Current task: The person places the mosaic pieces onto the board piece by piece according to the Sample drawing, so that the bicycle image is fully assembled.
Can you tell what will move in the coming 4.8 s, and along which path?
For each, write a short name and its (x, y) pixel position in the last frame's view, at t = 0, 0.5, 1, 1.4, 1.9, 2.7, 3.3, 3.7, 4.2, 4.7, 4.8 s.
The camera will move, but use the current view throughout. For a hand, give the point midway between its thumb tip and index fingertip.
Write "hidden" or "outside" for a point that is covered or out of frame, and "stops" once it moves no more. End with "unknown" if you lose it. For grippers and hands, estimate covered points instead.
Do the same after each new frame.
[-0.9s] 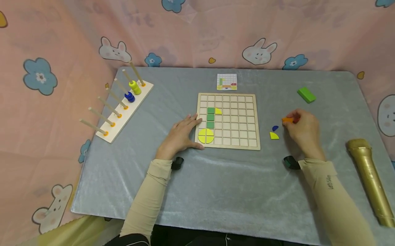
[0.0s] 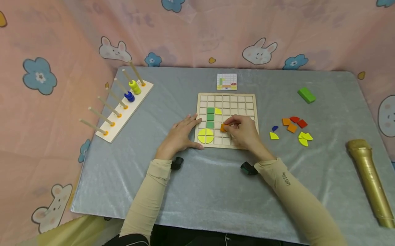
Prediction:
orange square tile: (292, 128) (292, 128) (292, 128) (292, 128) (293, 128) (295, 129) (276, 123) (251, 128) (230, 132) (226, 133) (226, 133)
right hand: (231, 126) (223, 130) (224, 130) (239, 123) (279, 119) (293, 128) (278, 123) (256, 125) (234, 129) (230, 130) (230, 130)

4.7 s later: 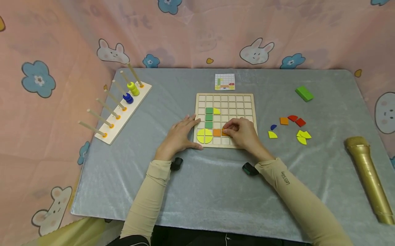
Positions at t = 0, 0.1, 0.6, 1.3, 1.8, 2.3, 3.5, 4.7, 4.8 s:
orange square tile: (284, 121) (284, 121) (284, 121) (284, 121) (284, 121) (285, 121) (257, 120) (234, 132) (234, 132)
right hand: (229, 130) (229, 130) (229, 131) (259, 119) (281, 119) (284, 119) (260, 120) (238, 130) (238, 130)

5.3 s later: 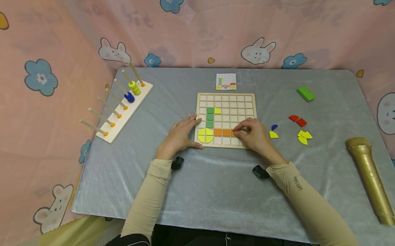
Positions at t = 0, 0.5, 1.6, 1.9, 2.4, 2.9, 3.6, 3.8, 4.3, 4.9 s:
blue semicircle tile: (274, 127) hidden (274, 126) (271, 126) (255, 123) (231, 134) (225, 139) stops
right hand: (239, 132) (255, 125) (278, 126) (275, 125) (260, 122) (238, 134) (230, 139) (231, 138) (237, 134) (265, 127)

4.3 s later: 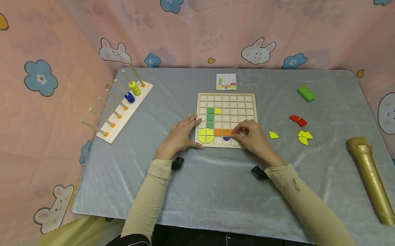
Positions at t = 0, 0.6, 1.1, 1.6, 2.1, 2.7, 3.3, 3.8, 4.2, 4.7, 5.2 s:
yellow quarter-circle tile: (273, 135) (273, 135) (273, 134) (266, 129) (250, 130) (244, 135) stops
right hand: (238, 134) (265, 127) (276, 134) (268, 130) (254, 131) (248, 133) (249, 130) (265, 129) (290, 127) (308, 129) (308, 135)

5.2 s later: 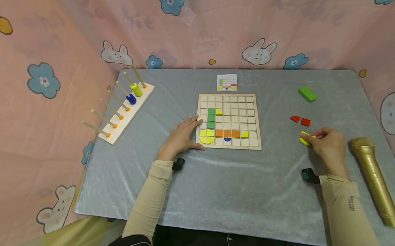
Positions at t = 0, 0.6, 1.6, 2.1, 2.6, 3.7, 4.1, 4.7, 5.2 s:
yellow quarter-circle tile: (312, 137) (290, 128) (253, 134) stops
yellow quarter-circle tile: (304, 133) (304, 133) (304, 133) (304, 133) hidden (299, 133) (275, 131) (248, 138) (245, 142)
right hand: (310, 135) (291, 128) (261, 133) (259, 134) (280, 130) (303, 132) (281, 132) (255, 137) (251, 140)

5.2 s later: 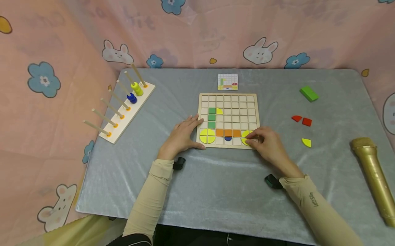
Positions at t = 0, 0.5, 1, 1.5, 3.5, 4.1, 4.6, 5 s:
yellow quarter-circle tile: (307, 142) (307, 142) (307, 141) (307, 140) (263, 138) (254, 141) stops
right hand: (251, 140) (254, 139) (279, 135) (302, 136) (265, 138) (260, 139) (261, 139) (277, 128)

